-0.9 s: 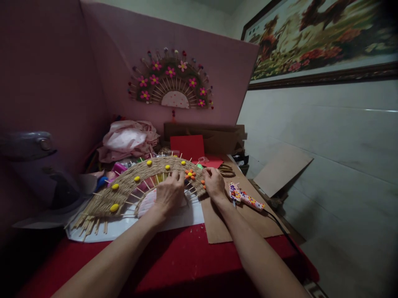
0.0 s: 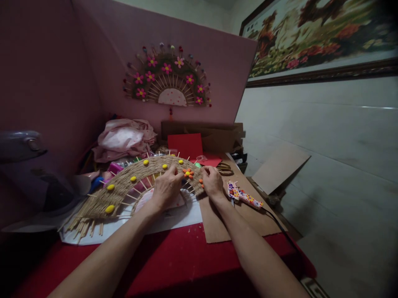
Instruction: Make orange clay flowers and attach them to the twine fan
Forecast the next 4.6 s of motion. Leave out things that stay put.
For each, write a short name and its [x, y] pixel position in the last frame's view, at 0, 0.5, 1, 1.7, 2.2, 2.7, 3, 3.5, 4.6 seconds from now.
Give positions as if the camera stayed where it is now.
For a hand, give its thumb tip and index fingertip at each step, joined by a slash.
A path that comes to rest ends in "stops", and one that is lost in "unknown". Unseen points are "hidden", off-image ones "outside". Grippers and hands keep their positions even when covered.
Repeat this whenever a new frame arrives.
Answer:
left hand: [181, 178]/[182, 179] [182, 176]/[180, 179] [185, 177]/[182, 180] [185, 177]/[181, 178] [181, 173]/[185, 168] [182, 175]/[185, 174] [183, 175]/[183, 175] [188, 180]/[194, 177] [184, 183]/[190, 178]

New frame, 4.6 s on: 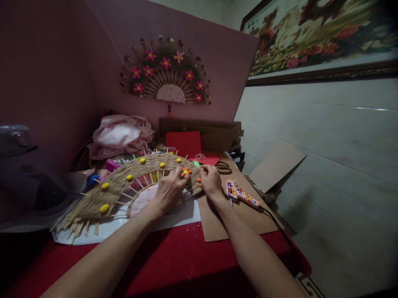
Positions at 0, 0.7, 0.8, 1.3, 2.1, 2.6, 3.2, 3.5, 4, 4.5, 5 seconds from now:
orange clay lump: hidden hidden hidden hidden hidden hidden hidden hidden hidden [154, 186] [144, 191]
left hand: [183, 181]/[189, 176] [180, 180]/[185, 176] [177, 178]/[179, 177] [178, 177]/[180, 178] [178, 181]/[183, 175] [177, 183]/[185, 173] [183, 184]/[192, 177] [182, 183]/[190, 175] [180, 178]/[187, 170] [166, 169]/[168, 171] [151, 183]/[155, 171]
right hand: [200, 168]/[201, 168] [200, 168]/[201, 168] [200, 168]/[201, 168] [201, 167]/[201, 168] [200, 168]/[200, 168] [201, 167]/[201, 168] [200, 167]/[201, 168] [201, 168]/[200, 168] [201, 167]/[201, 168] [200, 165]/[200, 163] [149, 190]/[143, 184]

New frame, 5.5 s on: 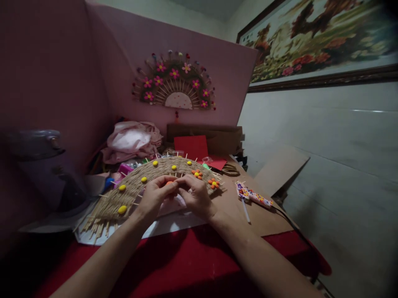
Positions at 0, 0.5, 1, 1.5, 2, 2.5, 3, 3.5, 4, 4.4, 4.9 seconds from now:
orange clay lump: [170, 185] [168, 184] [168, 187] [169, 187] [169, 195] [168, 195] [161, 192] [161, 197] [161, 202] stops
left hand: [179, 183]/[178, 182] [176, 182]/[173, 180] [176, 187]/[171, 183] [178, 184]/[174, 184] [176, 186]/[172, 182] [176, 187]/[173, 183] [172, 182]/[170, 178] [175, 180]/[172, 191] [174, 179]/[170, 189] [177, 180]/[171, 191] [176, 182]/[172, 191]

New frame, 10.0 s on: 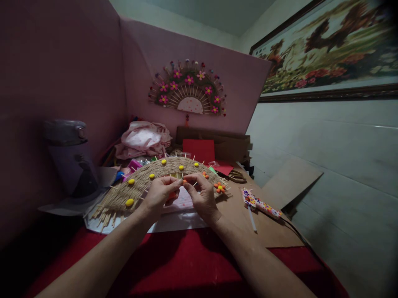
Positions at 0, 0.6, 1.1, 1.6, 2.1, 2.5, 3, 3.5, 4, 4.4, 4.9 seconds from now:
orange clay lump: [171, 197] [171, 199] [168, 190] [172, 188] [175, 188] [172, 186] [172, 187] [172, 186] [174, 186] [170, 187] [173, 188]
left hand: [186, 178]/[182, 187] [186, 180]/[178, 188] [176, 182]/[177, 177] [177, 181]/[179, 179] [179, 180]/[181, 179] [175, 178]/[177, 174] [178, 180]/[179, 177] [177, 177]/[179, 177] [181, 178]/[181, 178] [178, 179]/[178, 175] [179, 177]/[182, 177]

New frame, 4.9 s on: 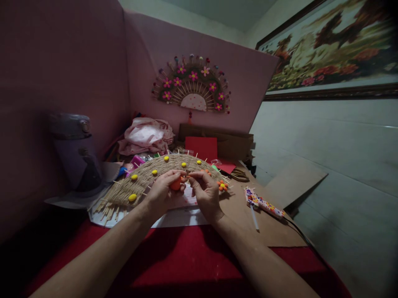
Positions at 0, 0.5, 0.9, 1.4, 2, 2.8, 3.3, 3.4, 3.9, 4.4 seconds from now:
orange clay lump: [176, 184] [175, 186] [174, 189] [174, 192] stops
left hand: [182, 174]/[185, 173] [182, 176]/[186, 175] [186, 175]/[184, 180] [188, 175]/[186, 183] [189, 178]/[184, 185] [185, 175]/[187, 176] [187, 174]/[182, 185] stops

